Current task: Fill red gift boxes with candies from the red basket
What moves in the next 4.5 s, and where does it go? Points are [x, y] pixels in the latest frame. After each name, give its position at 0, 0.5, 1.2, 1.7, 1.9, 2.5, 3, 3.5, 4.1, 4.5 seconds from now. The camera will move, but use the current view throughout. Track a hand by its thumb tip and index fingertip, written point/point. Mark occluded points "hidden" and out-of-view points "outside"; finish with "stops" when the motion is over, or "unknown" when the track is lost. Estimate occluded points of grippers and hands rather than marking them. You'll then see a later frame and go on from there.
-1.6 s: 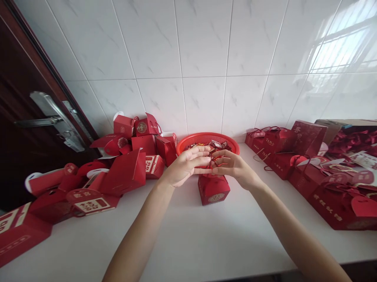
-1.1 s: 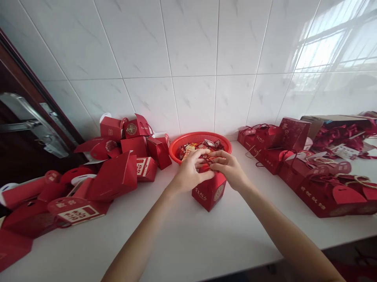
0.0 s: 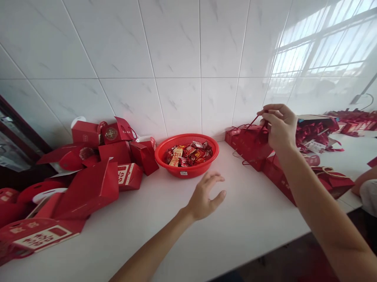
tall red gift box with oval window: [88, 190] [88, 190] [88, 190] [88, 190] [88, 190] [101, 184] [177, 197] [181, 193] [186, 197] [186, 197]
left hand: [225, 192]/[225, 182] [232, 220]/[239, 215] [231, 220]/[240, 218] [221, 204]/[227, 204] [171, 173]/[176, 173] [110, 173]/[92, 159] [162, 191]/[171, 169] [175, 170]/[177, 171] [177, 167]/[181, 171] [187, 156]/[188, 156]

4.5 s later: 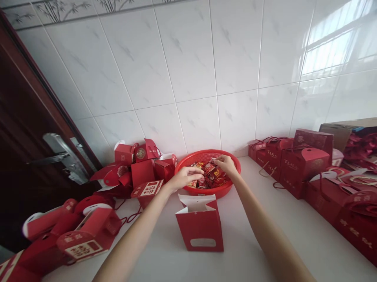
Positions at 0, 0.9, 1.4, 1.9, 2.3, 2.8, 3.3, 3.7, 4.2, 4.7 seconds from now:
bunch of red and yellow wrapped candies: [214, 161] [217, 159] [216, 159] [214, 157] [213, 159] [218, 158] [225, 155] [226, 155] stops
left hand: [205, 177]/[206, 176] [215, 188]/[221, 179] [217, 185]/[224, 174] unknown
right hand: [215, 160]/[217, 161] [220, 157]/[222, 156] [218, 159]/[221, 158] [217, 159]/[220, 159] [217, 155]/[221, 154] [221, 151]/[222, 154] [229, 148]/[230, 153] [224, 152]/[229, 152] [226, 151]/[230, 152] [227, 151]/[232, 151]

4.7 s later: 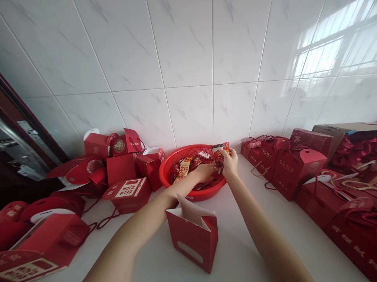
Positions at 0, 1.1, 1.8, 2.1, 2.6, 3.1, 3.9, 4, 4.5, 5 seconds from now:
left hand: [214, 177]/[217, 177] [195, 169]/[202, 165] [194, 160]/[190, 169] [188, 157]/[188, 158] [190, 184]/[198, 181] [187, 166]/[196, 164] [194, 177]/[201, 175] [191, 171]/[198, 169] [185, 164]/[195, 162] [188, 177]/[193, 176]
right hand: [220, 148]/[225, 149] [213, 149]/[218, 150] stops

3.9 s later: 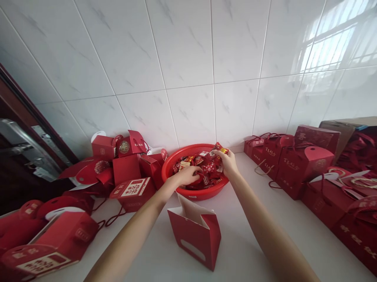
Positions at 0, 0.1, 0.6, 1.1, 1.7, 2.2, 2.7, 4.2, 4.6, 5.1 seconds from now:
bunch of red and yellow wrapped candies: [218, 153] [218, 153] [218, 152] [218, 152] [217, 152] [216, 153] [216, 153] [214, 153] [213, 154] [203, 168]
small dark red wrapped candy: hidden hidden hidden hidden hidden hidden hidden [194, 161] [172, 160] [184, 202]
left hand: [197, 176]/[203, 174] [194, 170]/[201, 168] [188, 163]/[197, 161] [191, 176]/[196, 175] [192, 162]/[196, 163] [196, 175]/[199, 180] [196, 175]/[198, 179] [190, 162]/[195, 156] [168, 163]/[167, 154] [182, 202]/[190, 196]
right hand: [213, 150]/[218, 150] [213, 150]/[218, 150] [213, 150]/[218, 150] [213, 150]/[218, 150] [212, 151]/[217, 150] [212, 151]/[216, 150] [211, 151]/[215, 151] [208, 152]/[211, 152] [210, 151]/[211, 152] [203, 161]/[206, 159]

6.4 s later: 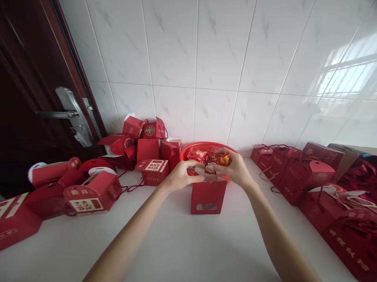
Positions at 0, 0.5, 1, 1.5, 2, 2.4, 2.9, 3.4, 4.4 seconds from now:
tall red gift box with oval window: [208, 194] [208, 193] [208, 194] [209, 194] [209, 192] [209, 192] [204, 190] [208, 192] [215, 189]
bunch of red and yellow wrapped candies: [218, 161] [219, 162] [211, 170] [207, 173] hidden hidden hidden hidden hidden
left hand: [206, 179]/[207, 168] [203, 176]/[207, 167] [200, 174]/[208, 167] [196, 173]/[208, 166] [196, 172]/[206, 166] [204, 182]/[209, 165] [203, 170]/[203, 159] [199, 165]/[200, 165] [203, 163]/[195, 173]
right hand: [208, 167]/[214, 158] [217, 154]/[220, 155] [209, 166]/[207, 164] [212, 171]/[205, 166] [211, 175]/[208, 176] [214, 168]/[211, 159] [216, 174]/[212, 155] [217, 169]/[210, 162] [222, 160]/[225, 170]

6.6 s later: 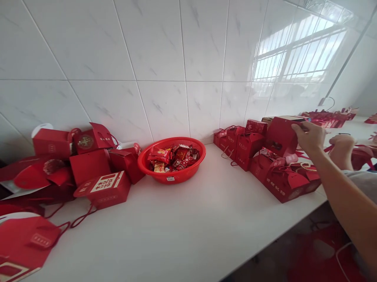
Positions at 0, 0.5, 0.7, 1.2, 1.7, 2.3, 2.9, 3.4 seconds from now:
tall red gift box with oval window: [283, 138] [268, 137] stops
red gift box with cream label and rounded flaps: [21, 247] [21, 247] [21, 247] [21, 247] [91, 230] [150, 217] [170, 199] [166, 201]
right hand: [292, 127]/[295, 132] [284, 127]/[291, 123] [273, 125]/[275, 122] [157, 277]/[160, 281] [156, 273]/[153, 280] [174, 200]/[174, 198] [184, 195]/[181, 181] [187, 193]/[184, 190]

